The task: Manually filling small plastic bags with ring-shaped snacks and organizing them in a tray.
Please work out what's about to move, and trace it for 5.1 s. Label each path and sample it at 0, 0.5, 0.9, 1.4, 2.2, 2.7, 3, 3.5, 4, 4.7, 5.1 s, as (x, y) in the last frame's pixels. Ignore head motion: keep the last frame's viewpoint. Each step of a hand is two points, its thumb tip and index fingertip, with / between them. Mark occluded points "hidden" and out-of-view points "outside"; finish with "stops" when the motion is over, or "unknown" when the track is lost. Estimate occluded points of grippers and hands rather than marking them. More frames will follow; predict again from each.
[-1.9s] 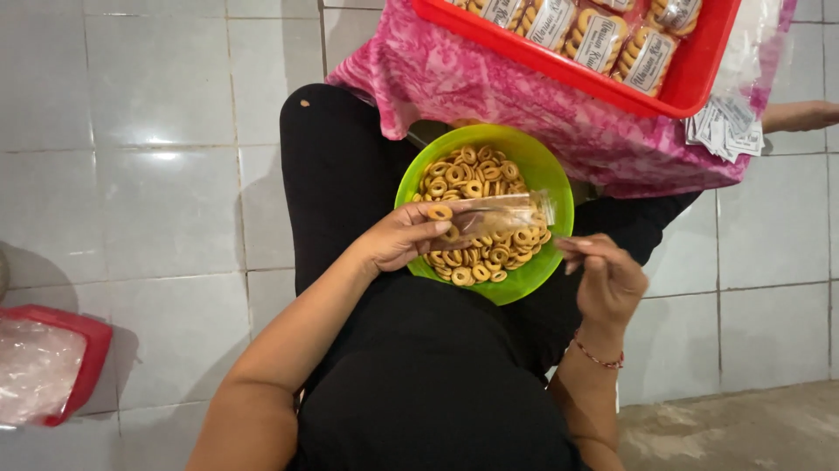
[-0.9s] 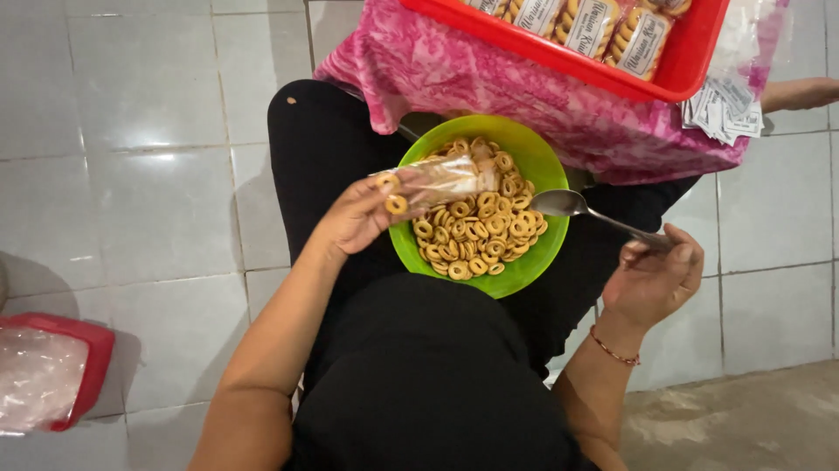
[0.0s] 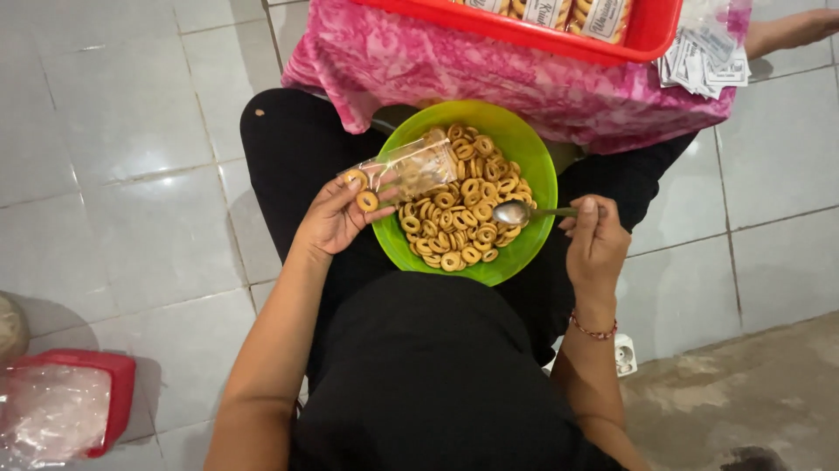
small clear plastic bag: (402, 173) (401, 165) (401, 166) (404, 168) (409, 175) (420, 179) (419, 181) (419, 176) (421, 176) (426, 177) (425, 182)
metal spoon: (539, 212) (525, 210) (530, 218) (534, 209) (523, 170) (466, 182) (441, 185) (446, 179) (447, 178) (451, 183) (452, 186)
ring-shaped snack: hidden (481, 208) (481, 208) (479, 209) (454, 162) (405, 185) (397, 195) stops
left hand: (355, 182)/(375, 166) (355, 175)/(376, 159) (356, 176)/(376, 162) (360, 179)/(378, 166) (364, 183)/(383, 166) (376, 185)/(391, 169) (373, 186)/(389, 172) (371, 183)/(388, 169) (373, 182)/(391, 167) (378, 191)/(391, 175) (380, 192)/(392, 182)
right hand: (592, 200)/(573, 206) (585, 196)/(564, 202) (575, 202)/(559, 212) (587, 199)/(569, 202) (590, 164)/(570, 163) (516, 169)/(502, 172) (476, 195)/(468, 191) (502, 192)/(489, 185) (502, 193)/(487, 184) (499, 201)/(482, 189) (507, 202)/(492, 191)

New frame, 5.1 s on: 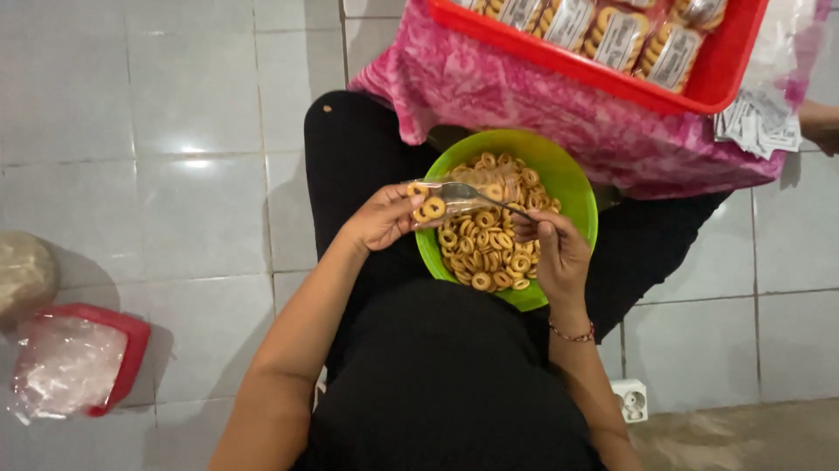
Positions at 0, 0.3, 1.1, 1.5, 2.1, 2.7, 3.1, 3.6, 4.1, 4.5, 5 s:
metal spoon: (493, 201) (494, 198) (605, 204) (593, 226) (565, 229) (571, 228) (586, 215) (569, 225) (561, 228) (552, 229) (604, 231)
ring-shaped snack: hidden hidden hidden hidden hidden hidden hidden (510, 221) (510, 221) (508, 222) (547, 210)
right hand: (545, 224)/(531, 212) (547, 223)/(532, 212) (685, 234)/(666, 222) (652, 233)/(627, 233) (619, 224)/(595, 228) (626, 223)/(602, 226) (640, 237)/(619, 233) (619, 230)/(598, 233) (607, 231)/(585, 234) (597, 230)/(576, 233) (691, 246)/(656, 241)

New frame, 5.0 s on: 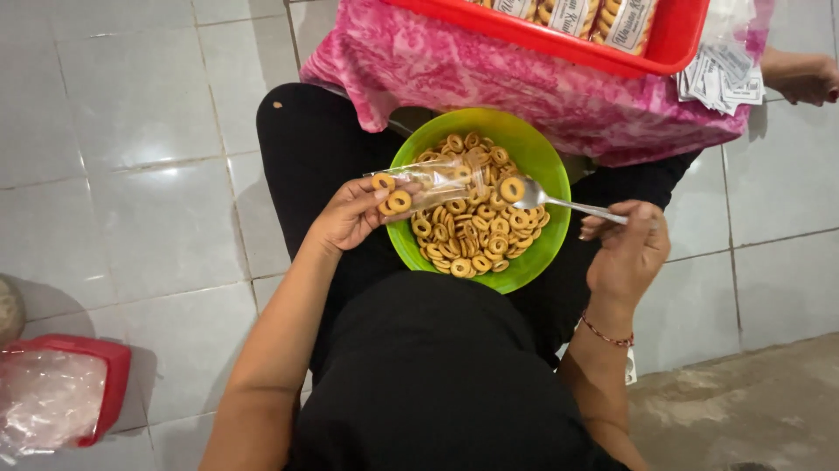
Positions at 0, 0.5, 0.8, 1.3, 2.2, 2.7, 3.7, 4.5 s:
small clear plastic bag: (430, 186) (446, 196) (465, 208) (464, 205) (477, 203) (484, 202) (491, 201) (489, 196)
metal spoon: (570, 204) (518, 206) (495, 214) (519, 204) (520, 216) (515, 206) (517, 213) (512, 204)
ring-shaped snack: (400, 200) (414, 209) (431, 223) (427, 224) hidden hidden hidden hidden
ring-shaped snack: (511, 188) (452, 192) (433, 204) (447, 209) (441, 202) (453, 205) (453, 192) (450, 183)
left hand: (385, 190)/(402, 176) (399, 198)/(414, 188) (421, 210)/(431, 205) (417, 209)/(433, 206) (428, 213)/(446, 201) (435, 213)/(451, 198) (441, 207)/(450, 194) (441, 197)/(452, 187)
right hand: (655, 211)/(622, 209) (582, 203)/(554, 210) (538, 215)/(522, 221) (589, 261)/(572, 232) (583, 268)/(568, 241) (585, 258)/(569, 235) (572, 262)/(562, 242) (570, 259)/(560, 235)

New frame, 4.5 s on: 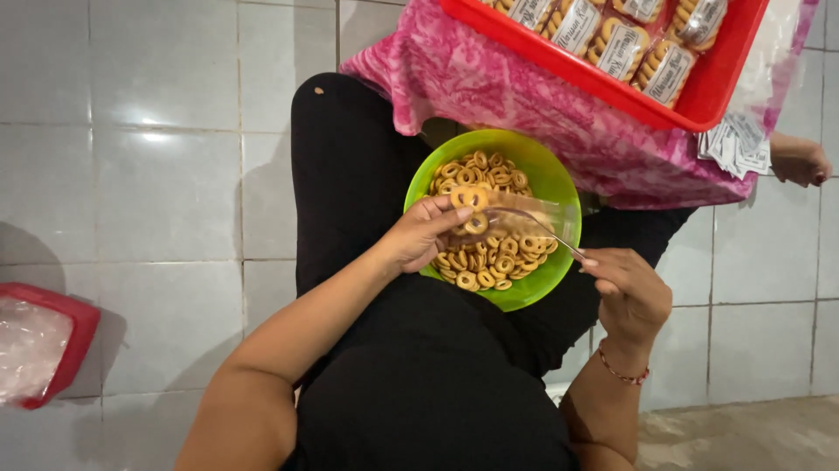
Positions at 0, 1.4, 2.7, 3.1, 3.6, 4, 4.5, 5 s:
small clear plastic bag: (511, 217) (502, 213) (432, 195) stops
metal spoon: (543, 226) (533, 225) (577, 242) (563, 267) (575, 251) (568, 253) (573, 234) (552, 248)
left hand: (466, 211)/(476, 203) (461, 206)/(467, 203) (392, 192)/(403, 188) (390, 196)/(401, 190) stops
right hand: (594, 285)/(582, 262) (591, 270)/(577, 254) (637, 254)/(603, 251) (580, 227)/(586, 256) (618, 229)/(599, 253) (623, 250)/(593, 260) (628, 247)/(599, 248) (598, 245)/(573, 256)

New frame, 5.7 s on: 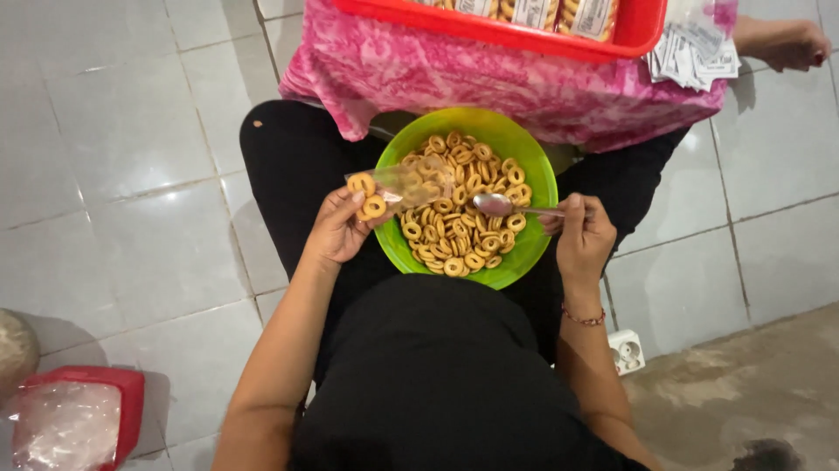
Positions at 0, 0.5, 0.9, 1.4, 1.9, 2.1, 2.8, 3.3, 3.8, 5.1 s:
small clear plastic bag: (401, 187) (406, 184) (399, 186) (399, 187) (399, 188) (399, 189) (401, 189) (414, 192) (449, 202) (429, 192)
metal spoon: (526, 209) (522, 200) (532, 189) (527, 188) (518, 196) (519, 199) (514, 204) (568, 204) (497, 213) (524, 197)
ring-shaped snack: hidden hidden hidden hidden (463, 199) (463, 199) (461, 206) (491, 193) (427, 211) (412, 204)
left hand: (359, 195)/(369, 187) (362, 192)/(374, 184) (357, 194)/(369, 187) (357, 195)/(368, 187) (357, 196)/(367, 188) (357, 196)/(367, 188) (360, 196)/(370, 189) (372, 198)/(378, 189) (402, 206)/(408, 196) (390, 198)/(394, 184)
right hand: (578, 196)/(558, 211) (576, 199)/(558, 200) (583, 197)/(564, 192) (576, 199)/(556, 194) (556, 204)/(540, 203) (563, 203)/(542, 204) (567, 192)/(542, 198) (668, 206)/(625, 201) (554, 210)/(532, 210) (627, 224)/(593, 208)

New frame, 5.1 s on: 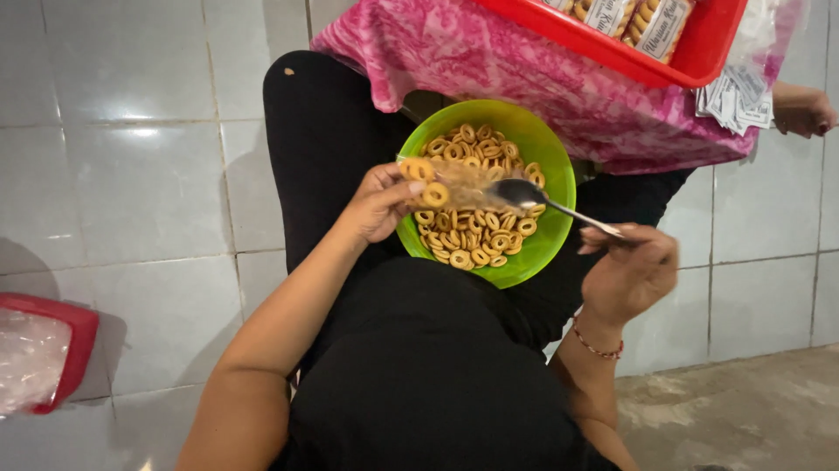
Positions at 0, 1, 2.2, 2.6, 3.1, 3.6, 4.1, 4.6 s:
small clear plastic bag: (459, 186) (431, 171) (482, 198) (497, 214) (475, 222) (494, 212) (506, 221) (500, 200)
metal spoon: (564, 209) (539, 209) (521, 214) (520, 212) (486, 208) (520, 199) (527, 219) (538, 210)
ring-shaped snack: (435, 195) (410, 180) hidden hidden hidden hidden hidden hidden
ring-shaped snack: hidden (488, 198) (462, 186) (469, 211) (475, 215) (471, 213) (465, 213) (458, 203)
left hand: (418, 185)/(423, 171) (394, 171)/(399, 161) (439, 197)/(442, 189) (464, 228)/(467, 207) (466, 244)/(472, 220) (458, 240)/(478, 220) (462, 242)/(478, 223) (460, 232)/(472, 210)
right hand: (668, 253)/(628, 232) (597, 210)/(570, 212) (554, 223)/(552, 219) (530, 209)/(551, 203) (455, 223)/(480, 203) (527, 183)/(551, 174) (621, 289)/(602, 256) (631, 276)/(612, 241)

